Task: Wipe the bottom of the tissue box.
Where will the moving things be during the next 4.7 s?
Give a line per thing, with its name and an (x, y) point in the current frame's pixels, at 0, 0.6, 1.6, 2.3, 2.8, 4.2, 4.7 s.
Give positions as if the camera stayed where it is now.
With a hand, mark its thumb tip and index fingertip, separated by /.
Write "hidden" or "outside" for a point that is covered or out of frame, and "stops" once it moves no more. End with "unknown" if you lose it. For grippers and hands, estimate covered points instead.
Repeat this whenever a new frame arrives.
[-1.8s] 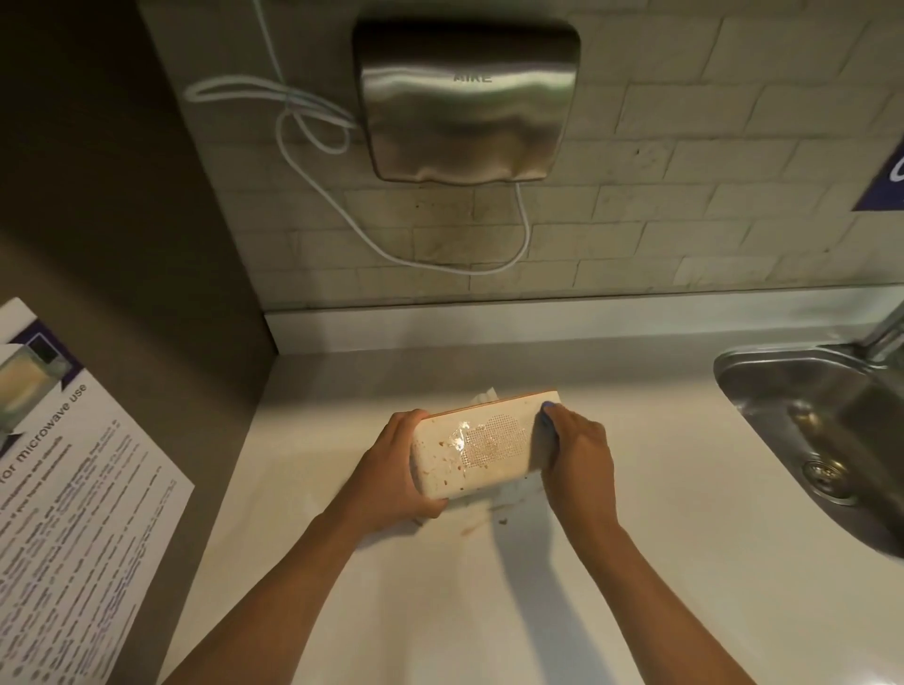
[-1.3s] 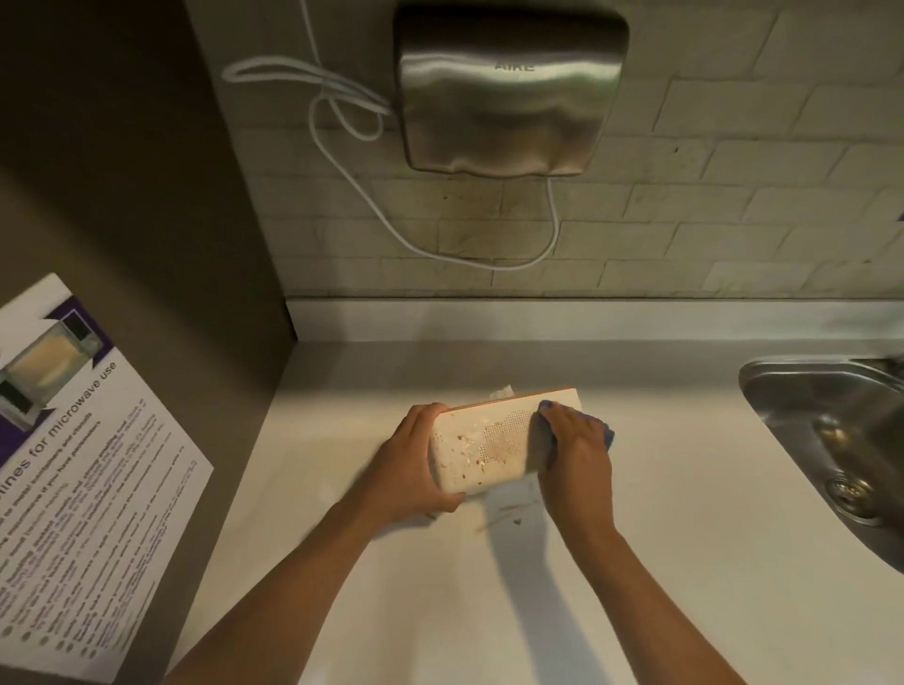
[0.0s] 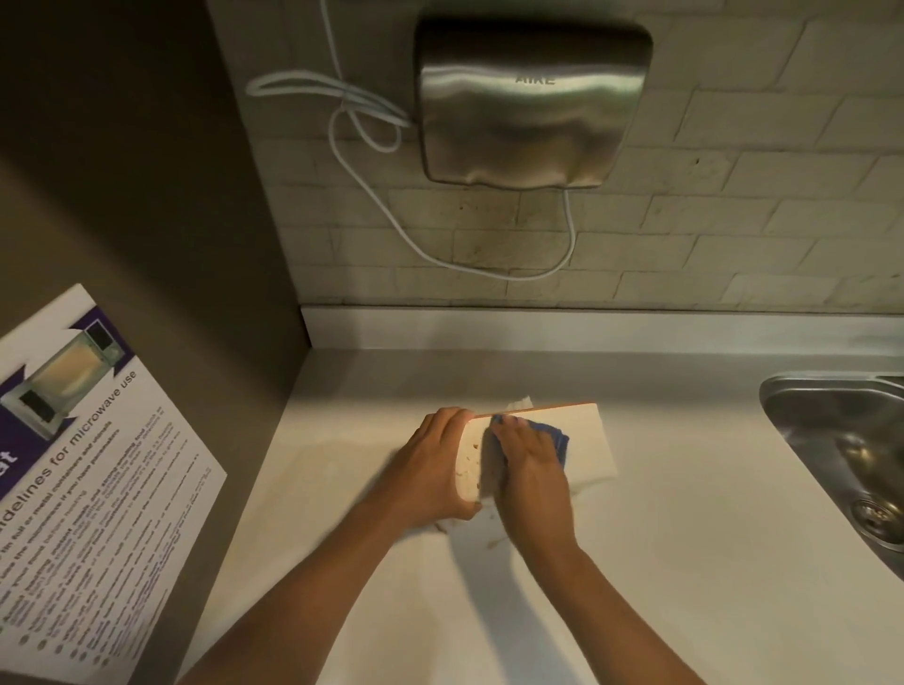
blue cleaning cloth: (537, 439) (566, 448) (571, 437) (548, 453) (577, 434) (554, 429) (523, 443)
left hand: (486, 500)/(477, 417) (494, 517)/(470, 418) (489, 514)/(460, 429) (489, 518)/(461, 430) (495, 518)/(464, 431) (489, 519)/(459, 428) (490, 517)/(457, 427)
right hand: (503, 467)/(498, 431) (526, 499)/(529, 442) (526, 459)/(537, 423) (523, 498)/(514, 449) (541, 465)/(544, 426) (521, 445)/(519, 418) (502, 476)/(489, 442)

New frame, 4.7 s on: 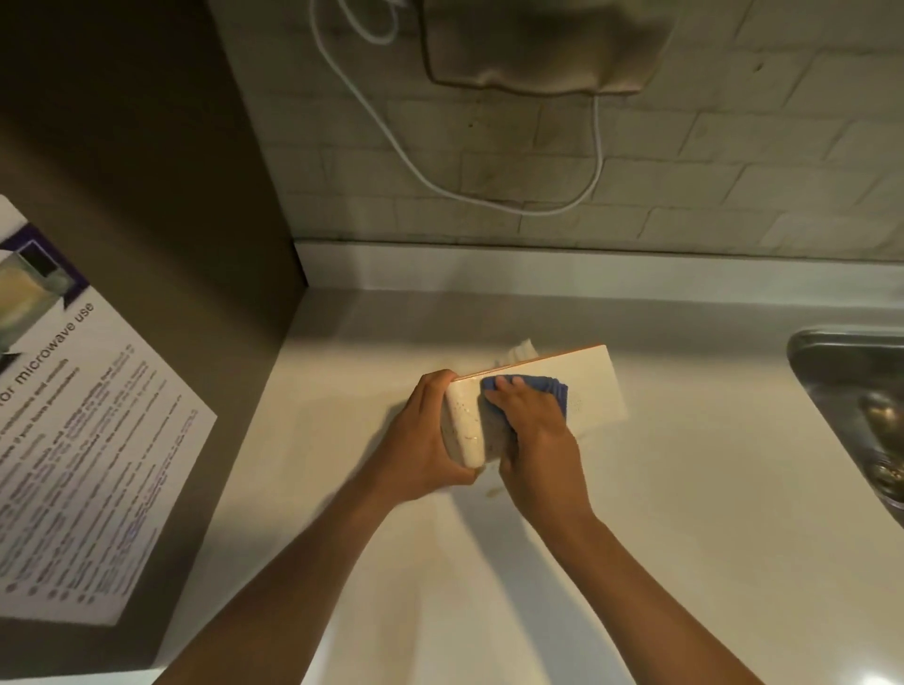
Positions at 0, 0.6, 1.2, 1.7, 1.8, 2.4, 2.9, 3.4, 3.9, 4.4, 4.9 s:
white tissue box with wooden lid: (534, 404) (528, 400) (535, 407) (531, 401) (529, 398) (529, 399) (530, 398) (530, 398) (527, 394) (518, 384) (516, 383)
blue cleaning cloth: (530, 394) (546, 380) (502, 407) (510, 402) (525, 387) (494, 397) (512, 421) (517, 436) (520, 438) (531, 432) (543, 431)
right hand: (505, 427)/(492, 391) (509, 406)/(511, 370) (461, 467)/(461, 417) (506, 449)/(479, 404) (518, 424)/(496, 382) (471, 443)/(455, 401) (503, 463)/(471, 424) (511, 476)/(478, 441) (515, 478)/(483, 443) (530, 448)/(532, 405) (554, 435)/(557, 403)

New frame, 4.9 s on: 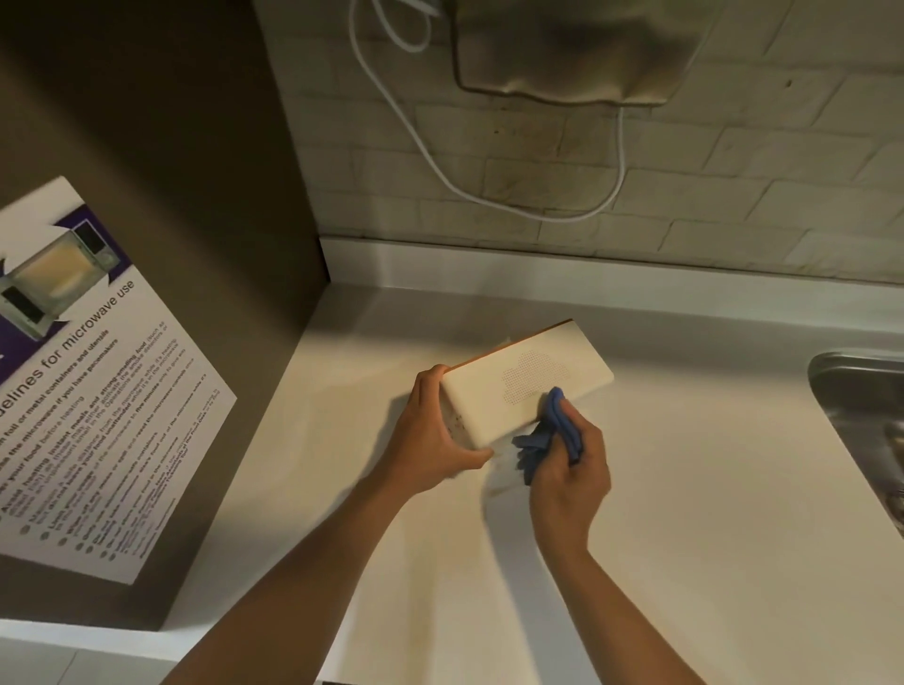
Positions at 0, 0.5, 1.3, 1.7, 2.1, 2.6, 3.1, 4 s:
white tissue box with wooden lid: (525, 384) (526, 386) (532, 389) stops
blue cleaning cloth: (549, 432) (494, 424) (503, 403) (505, 409) (498, 411) (473, 430) (561, 400) (574, 398)
right hand: (559, 436)/(565, 405) (496, 457)/(485, 420) (484, 427)/(472, 394) (488, 447)/(465, 419) (472, 453)/(459, 413) (486, 436)/(455, 414) (582, 376)/(572, 363) (558, 437)/(564, 390)

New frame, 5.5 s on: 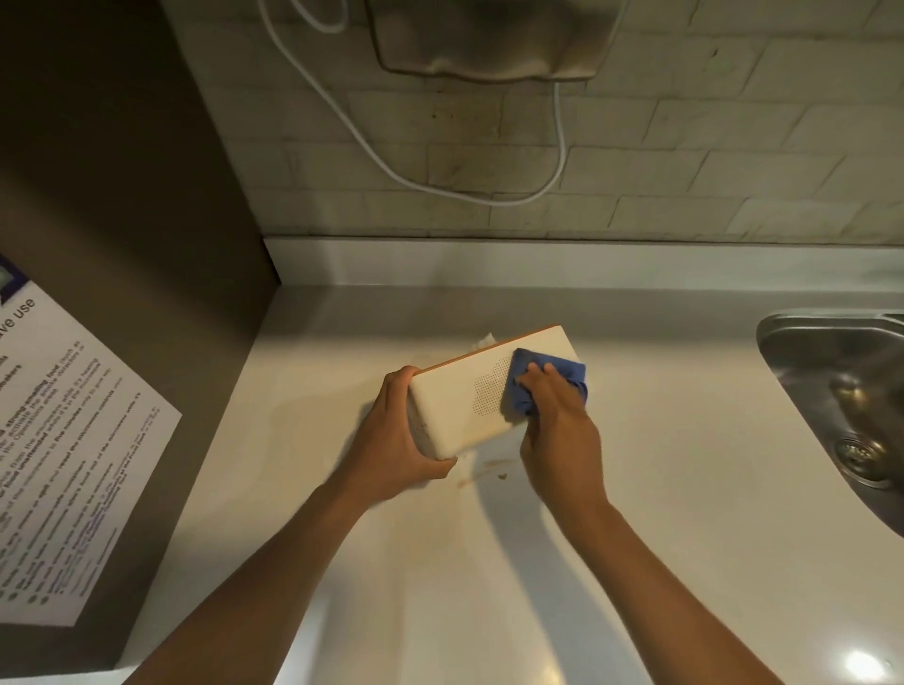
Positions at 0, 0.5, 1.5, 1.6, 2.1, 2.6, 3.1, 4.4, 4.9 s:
blue cleaning cloth: (547, 380) (542, 385) (486, 400) (454, 415) (447, 402) (482, 359) (535, 342) (571, 377) (508, 382)
right hand: (533, 413)/(525, 377) (526, 420)/(520, 383) (468, 454)/(461, 405) (444, 476)/(433, 421) (430, 466)/(421, 416) (485, 391)/(471, 350) (530, 359)/(514, 356) (567, 413)/(551, 374) (493, 414)/(484, 385)

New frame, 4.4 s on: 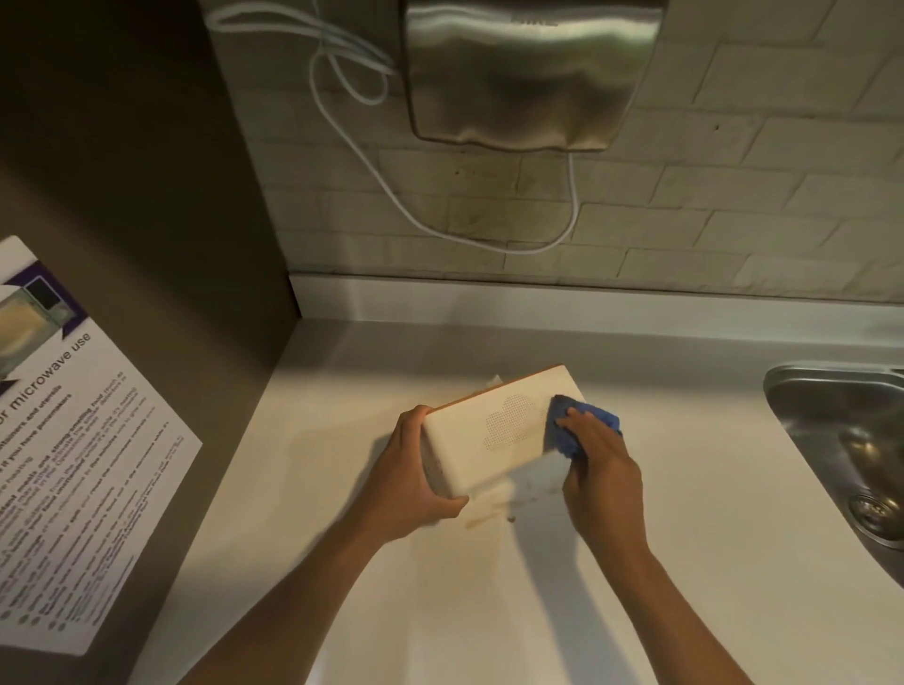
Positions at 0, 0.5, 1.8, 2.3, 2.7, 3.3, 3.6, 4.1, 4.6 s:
white tissue box with wooden lid: (508, 431) (505, 427) (506, 428) (484, 407) (493, 392) (514, 394) (514, 402) (515, 400) (521, 398)
blue cleaning cloth: (582, 424) (521, 425) (464, 460) (560, 410) (569, 337) (560, 387) (567, 389) (591, 400) (611, 432)
left hand: (472, 502)/(433, 410) (473, 500)/(435, 410) (481, 481)/(435, 415) (481, 452)/(458, 343) (521, 439)/(527, 336) (535, 447)/(545, 336) (537, 455)/(532, 326) (504, 452)/(479, 348) (521, 447)/(489, 346)
right hand: (578, 459)/(563, 420) (505, 457)/(497, 428) (454, 494)/(440, 458) (569, 416)/(559, 388) (589, 342)/(595, 304) (523, 455)/(550, 328) (529, 459)/(539, 346) (568, 445)/(582, 362) (626, 425)/(610, 416)

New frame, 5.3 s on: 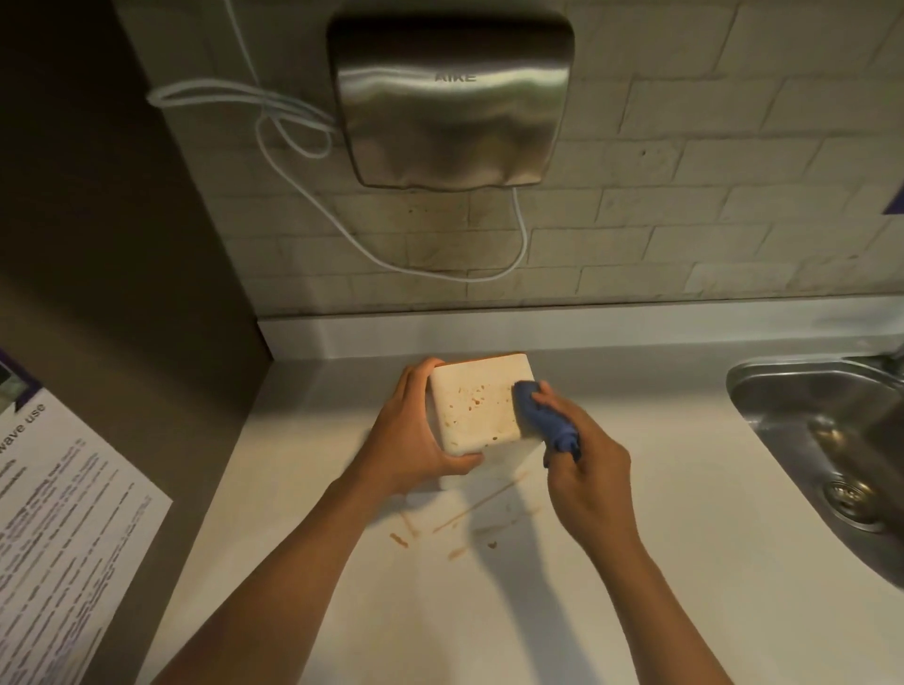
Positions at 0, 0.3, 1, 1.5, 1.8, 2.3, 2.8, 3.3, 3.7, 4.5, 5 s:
white tissue box with wooden lid: (483, 414) (484, 420) (478, 406) (481, 403) (478, 405) (481, 403) (476, 400) (476, 397) (477, 400) (479, 406) (485, 409)
blue cleaning cloth: (548, 421) (542, 393) (514, 365) (525, 389) (512, 375) (528, 411) (527, 407) (472, 447) (540, 418) (546, 399) (531, 420)
left hand: (484, 459)/(448, 364) (484, 467)/(450, 371) (481, 450)/(440, 358) (482, 448)/(443, 355) (480, 447)/(442, 355) (484, 449)/(442, 357) (481, 443)/(436, 353) (474, 433)/(425, 351) (482, 441)/(428, 352) (487, 449)/(435, 358) (489, 455)/(441, 363)
right hand: (555, 442)/(542, 394) (553, 409)/(536, 368) (524, 374)/(509, 340) (540, 403)/(518, 373) (523, 393)/(505, 361) (544, 442)/(526, 396) (537, 441)/(529, 385) (486, 481)/(477, 422) (541, 454)/(543, 397) (555, 431)/(546, 379) (543, 462)/(526, 408)

